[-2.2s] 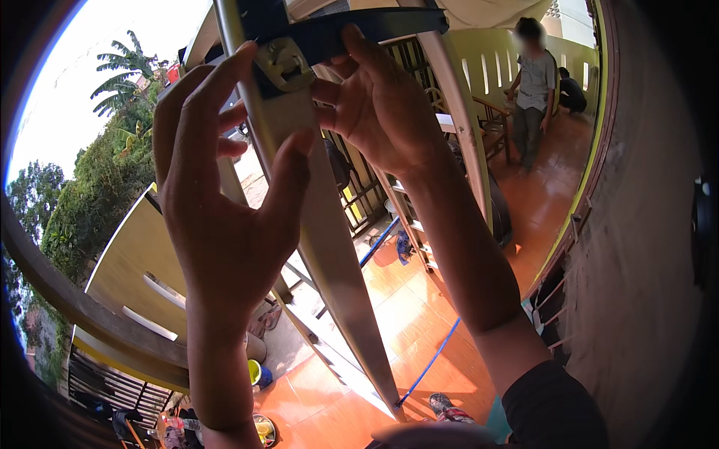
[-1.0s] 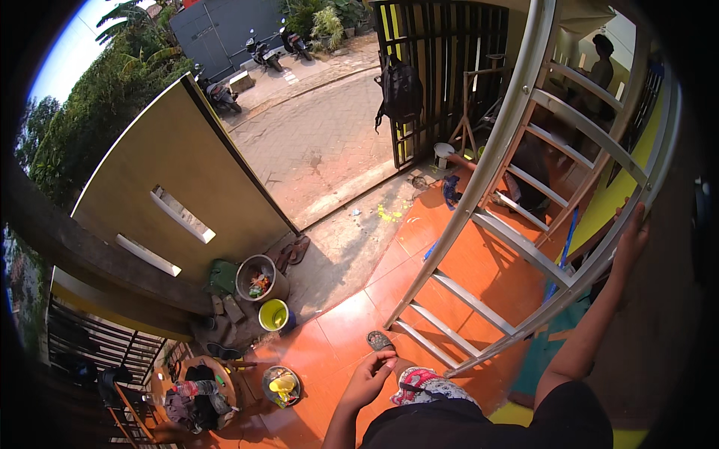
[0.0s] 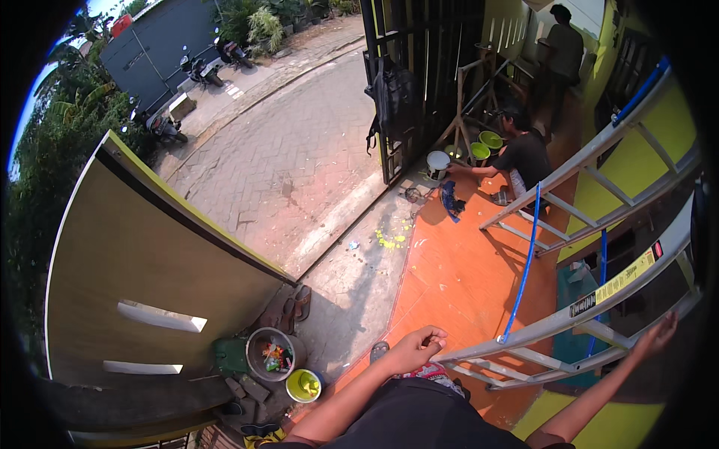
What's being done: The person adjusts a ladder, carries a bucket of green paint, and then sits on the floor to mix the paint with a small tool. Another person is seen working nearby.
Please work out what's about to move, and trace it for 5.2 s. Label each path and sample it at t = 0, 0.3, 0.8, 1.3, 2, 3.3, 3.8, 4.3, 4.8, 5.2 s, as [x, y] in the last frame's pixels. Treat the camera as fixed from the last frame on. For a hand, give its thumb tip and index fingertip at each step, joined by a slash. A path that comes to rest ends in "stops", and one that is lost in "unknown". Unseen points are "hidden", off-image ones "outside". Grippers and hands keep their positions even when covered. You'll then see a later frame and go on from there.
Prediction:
aluminium stepladder with blue hinges: [635, 241] [643, 239] [653, 231] [665, 236] [677, 247] hidden hidden hidden hidden hidden
left hand: [445, 343]/[445, 337] [492, 286]/[496, 280] [597, 156]/[593, 134] [624, 170]/[628, 153] [674, 168]/[678, 182] unknown

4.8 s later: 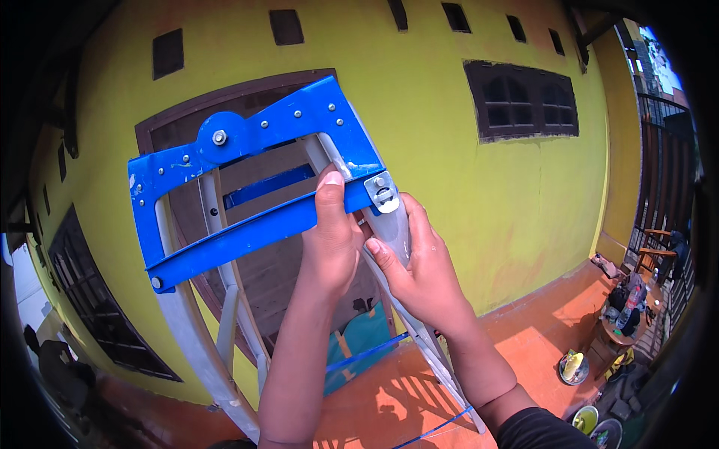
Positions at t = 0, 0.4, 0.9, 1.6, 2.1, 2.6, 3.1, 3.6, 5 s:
aluminium stepladder with blue hinges: [292, 224] [293, 222] [296, 227] [335, 329] [337, 352] [344, 340] [354, 329] [362, 366] [362, 366]
left hand: [327, 170]/[368, 163] [328, 172]/[366, 161] [321, 172]/[363, 164] outside/[210, 419] [254, 406]/[246, 403] [248, 371]/[246, 375] [235, 376]/[226, 374] [269, 392]/[245, 384] outside
right hand: [377, 244]/[397, 197] [377, 232]/[401, 180] [389, 199]/[387, 191] [456, 290]/[444, 276] [472, 305]/[425, 314] [451, 312]/[419, 297] [441, 382]/[455, 356] outside [559, 442]/[556, 446]

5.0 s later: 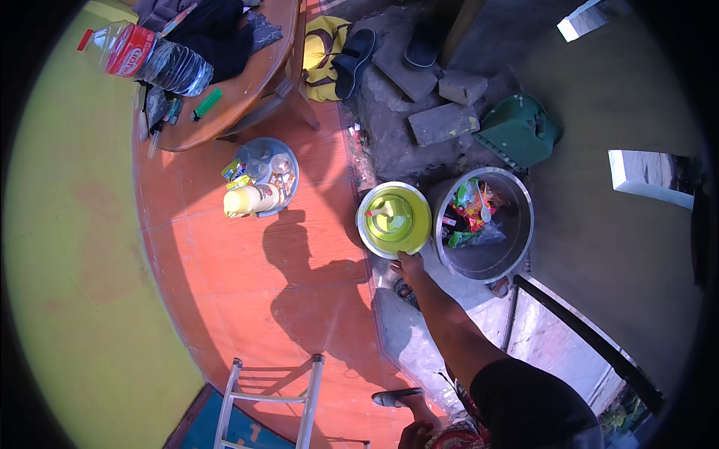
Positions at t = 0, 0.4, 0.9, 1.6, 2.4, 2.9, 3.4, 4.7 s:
small bucket of green paint: [394, 221] [365, 296] outside outside outside outside outside outside
paintbrush with red-tipped handle: [382, 210] [352, 287] outside outside outside outside outside outside
left hand: [421, 429]/[422, 422] [418, 426]/[387, 412] outside outside outside outside outside outside
right hand: [398, 252]/[402, 250] [412, 302]/[412, 285] outside outside outside outside outside outside

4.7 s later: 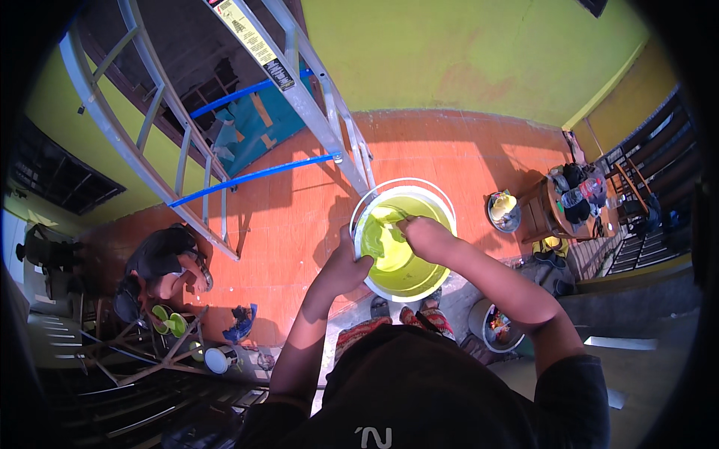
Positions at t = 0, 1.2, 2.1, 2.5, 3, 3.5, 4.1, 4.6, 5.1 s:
small bucket of green paint: [404, 244] [401, 236] [419, 229] [400, 234] [375, 245] [281, 294] [146, 303] [98, 264] [86, 233]
paintbrush with red-tipped handle: [393, 222] [372, 228] [408, 231] [414, 239] [411, 236] [312, 276] [158, 279] [108, 243] [95, 219]
left hand: [368, 258]/[354, 229] [361, 251]/[349, 224] [397, 255]/[367, 252] [392, 272]/[365, 274] [368, 290]/[340, 288] [282, 338]/[263, 335] [153, 336]/[151, 338] [100, 290]/[99, 291] [82, 256]/[82, 255]
right hand: [412, 237]/[406, 234] [383, 234]/[383, 229] [418, 232]/[417, 226] [422, 247]/[419, 238] [433, 186]/[420, 168] [332, 219]/[326, 215] [202, 248]/[205, 243] [157, 229]/[160, 227] [171, 198]/[179, 197]

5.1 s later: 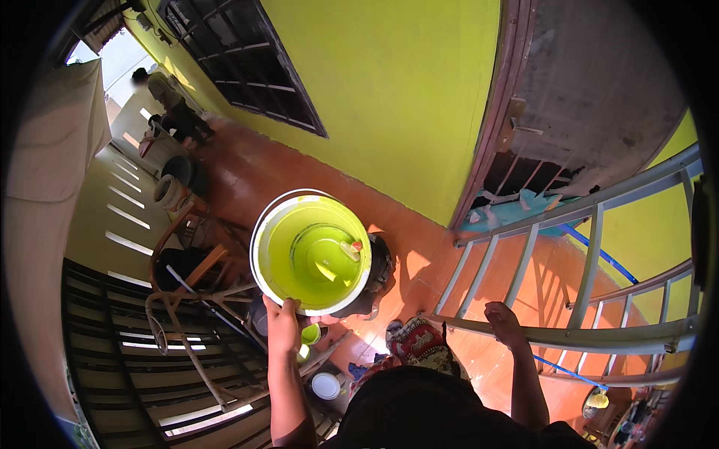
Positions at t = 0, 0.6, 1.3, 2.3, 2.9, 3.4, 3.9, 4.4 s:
small bucket of green paint: [312, 255] [331, 175] [313, 130] [242, 131] [235, 120] [238, 102] [217, 97] [183, 133]
paintbrush with red-tipped handle: [351, 249] [357, 180] [338, 132] [259, 125] [244, 119] [239, 108] [216, 104] [190, 128]
left hand: [292, 299]/[282, 283] [318, 206]/[308, 202] [316, 148]/[309, 159] [247, 140]/[246, 148] [235, 130]/[232, 141] [234, 116]/[234, 122] [213, 108]/[215, 111] [187, 138]/[185, 148]
right hand: [487, 313]/[487, 309] [459, 244]/[459, 245] [411, 114]/[408, 121] [287, 102]/[288, 108] [251, 107]/[252, 113] [261, 92]/[262, 98] [239, 88]/[239, 95] [195, 117]/[197, 119]

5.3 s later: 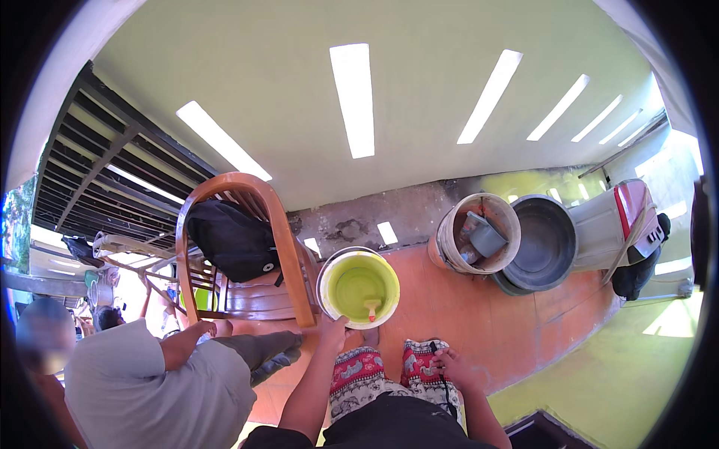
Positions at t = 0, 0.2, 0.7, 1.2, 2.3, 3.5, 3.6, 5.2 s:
small bucket of green paint: [359, 290] [375, 283] [516, 275] [546, 256] [524, 236] stops
paintbrush with red-tipped handle: [372, 309] [384, 304] [506, 289] [531, 256] [518, 232] [518, 232] [518, 232] hidden
stack of white buckets with a grey dipper: [475, 235] [475, 235] [475, 235] [475, 235] [480, 234] [386, 190] [377, 190] [369, 229]
left hand: [348, 318]/[337, 306] [364, 309]/[354, 299] [474, 298]/[467, 276] [530, 280]/[522, 267] [447, 277]/[438, 273] [369, 253]/[363, 250] [359, 252]/[353, 249] [471, 326]/[463, 321]
right hand: [439, 352]/[437, 355] [436, 348]/[434, 351] [535, 308]/[527, 296] [547, 280]/[548, 278] [496, 251]/[503, 245] [418, 221]/[414, 211] [404, 218]/[400, 209] [495, 275]/[492, 281]

